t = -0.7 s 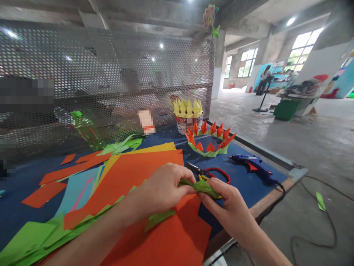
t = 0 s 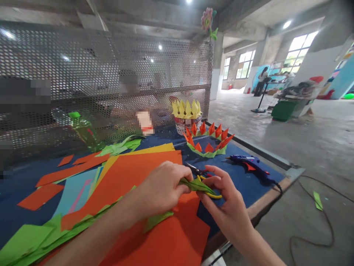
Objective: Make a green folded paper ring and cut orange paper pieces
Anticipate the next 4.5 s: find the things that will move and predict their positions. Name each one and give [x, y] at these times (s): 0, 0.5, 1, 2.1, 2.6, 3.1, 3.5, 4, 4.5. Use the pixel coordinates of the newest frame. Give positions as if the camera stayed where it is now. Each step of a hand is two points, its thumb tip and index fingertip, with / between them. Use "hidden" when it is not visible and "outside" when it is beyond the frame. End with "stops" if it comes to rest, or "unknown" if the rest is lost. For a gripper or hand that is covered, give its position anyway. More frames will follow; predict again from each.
green folded paper chain: [104, 211] [95, 213] [101, 209] [105, 206] [106, 204] [110, 201] [111, 198] [111, 196] [111, 195]
blue hot glue gun: [249, 164] [249, 164] [253, 162] [248, 184] [239, 190] [241, 197] [239, 198] [241, 198] [242, 198]
left hand: [187, 188]/[189, 189] [194, 200]/[192, 197] [189, 194]/[184, 198] [190, 189]/[195, 190] [190, 193]/[197, 193] [191, 191]/[196, 195] [187, 191]/[195, 193] [184, 192]/[193, 192] [183, 190]/[194, 190]
right hand: [202, 192]/[206, 169] [199, 197]/[198, 177] [252, 163]/[264, 166] [239, 192]/[252, 204] [232, 196]/[238, 191] [234, 198]/[239, 190] [233, 198]/[237, 190] [234, 198]/[237, 190] [237, 197]/[239, 191]

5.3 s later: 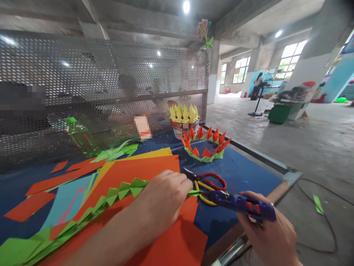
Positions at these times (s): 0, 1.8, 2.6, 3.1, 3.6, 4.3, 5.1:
green folded paper chain: [102, 203] hidden [110, 177] hidden hidden [59, 230] [76, 218]
blue hot glue gun: [244, 205] [253, 172] [250, 164] [246, 166] [247, 171] [242, 173] [242, 173]
small folded green paper piece: [151, 229] [151, 229] [151, 229] [151, 229] [151, 229] [142, 224] [188, 199]
right hand: [239, 205]/[243, 197] [248, 179]/[252, 175] [249, 172]/[249, 168] [247, 171]/[261, 160] [251, 173]/[260, 161] [151, 227]/[155, 219] [200, 212]/[196, 209]

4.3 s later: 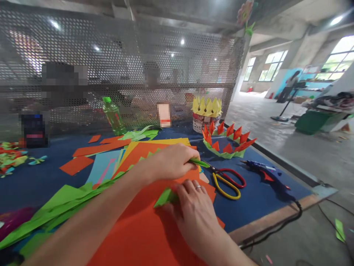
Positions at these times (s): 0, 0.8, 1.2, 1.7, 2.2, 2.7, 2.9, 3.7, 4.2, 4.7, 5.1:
green folded paper chain: [108, 184] [118, 179] [121, 179] [125, 179] [123, 180] [125, 180] [126, 180] [129, 178] [131, 176] [132, 175] [133, 174]
small folded green paper piece: [166, 197] [214, 185] [222, 182] [221, 184] [221, 180] [220, 181] [220, 181] [222, 182] [222, 184] [225, 187] [224, 186]
left hand: [194, 165]/[196, 168] [195, 170]/[198, 173] [195, 174]/[199, 177] [199, 179]/[199, 181] [206, 183]/[205, 185] [206, 183]/[203, 188] [206, 185]/[207, 189] [206, 181]/[205, 186] [207, 182]/[207, 186] [209, 182]/[205, 184] [208, 181]/[206, 183]
right hand: [171, 203]/[174, 197] [222, 200]/[218, 196] [235, 192]/[229, 187] [236, 192]/[228, 183] [232, 191]/[227, 183] [227, 191]/[224, 176] [223, 184]/[221, 187] [222, 185]/[222, 189] [220, 187]/[222, 195] [215, 188]/[214, 188] [216, 186]/[215, 188]

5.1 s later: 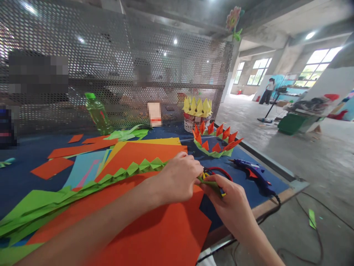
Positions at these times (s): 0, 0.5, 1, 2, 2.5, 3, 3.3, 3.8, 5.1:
green folded paper chain: [117, 176] [118, 180] [113, 182] [145, 174] [149, 173] [146, 167] [140, 153] [133, 168] [128, 179]
left hand: [196, 180]/[195, 183] [198, 180]/[199, 182] [196, 182]/[198, 185] [46, 213]/[54, 204] [55, 209]/[62, 199] [53, 207]/[57, 198] [66, 191]/[64, 181] [95, 213]/[96, 215] [106, 242]/[140, 221]
right hand: [204, 185]/[203, 187] [205, 187]/[203, 182] [206, 189]/[206, 194] unknown

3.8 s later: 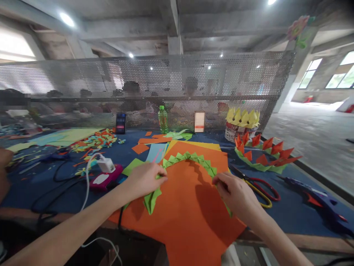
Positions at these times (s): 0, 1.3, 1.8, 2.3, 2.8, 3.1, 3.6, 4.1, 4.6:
green folded paper chain: [188, 157] [183, 163] [186, 162] [191, 159] [196, 157] stops
blue hot glue gun: [316, 198] [316, 198] [316, 198] [316, 198] [316, 198] [314, 193] [313, 193] [319, 199] [271, 192]
left hand: [167, 177]/[165, 179] [172, 195]/[190, 193] [191, 196]/[193, 192] [200, 184]/[196, 182] [200, 186]/[198, 186] [199, 186]/[197, 185] [200, 188]/[198, 186] [200, 192]/[200, 186] [199, 195]/[201, 187]
right hand: [220, 183]/[215, 186] [219, 192]/[215, 194] [225, 190]/[219, 190] [238, 191]/[221, 182] [243, 184]/[236, 168] [310, 191]/[319, 192] [301, 193]/[329, 212] [317, 203]/[335, 208] [263, 206]/[278, 211]

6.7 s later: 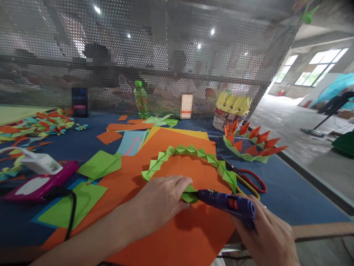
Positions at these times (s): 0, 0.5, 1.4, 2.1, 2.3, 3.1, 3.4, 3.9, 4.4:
green folded paper chain: [180, 150] [180, 150] [180, 150] [180, 150] [181, 150] [181, 151] [181, 150] [180, 152] [172, 152]
blue hot glue gun: [231, 203] [233, 206] [240, 207] [288, 204] [312, 180] [300, 182] [298, 186] stops
left hand: [188, 204]/[188, 189] [187, 203]/[188, 188] [189, 204]/[188, 187] [187, 200]/[188, 186] [185, 197]/[188, 185] [186, 201]/[189, 183] [185, 200]/[189, 184] [186, 200]/[187, 186] [184, 195]/[184, 182]
right hand: [238, 210]/[236, 198] [243, 213]/[238, 199] [250, 214]/[245, 201] [266, 208]/[277, 206] [293, 195]/[310, 190] [293, 184]/[300, 175] [251, 179]/[225, 174] [226, 176]/[217, 182] [204, 177]/[203, 178]

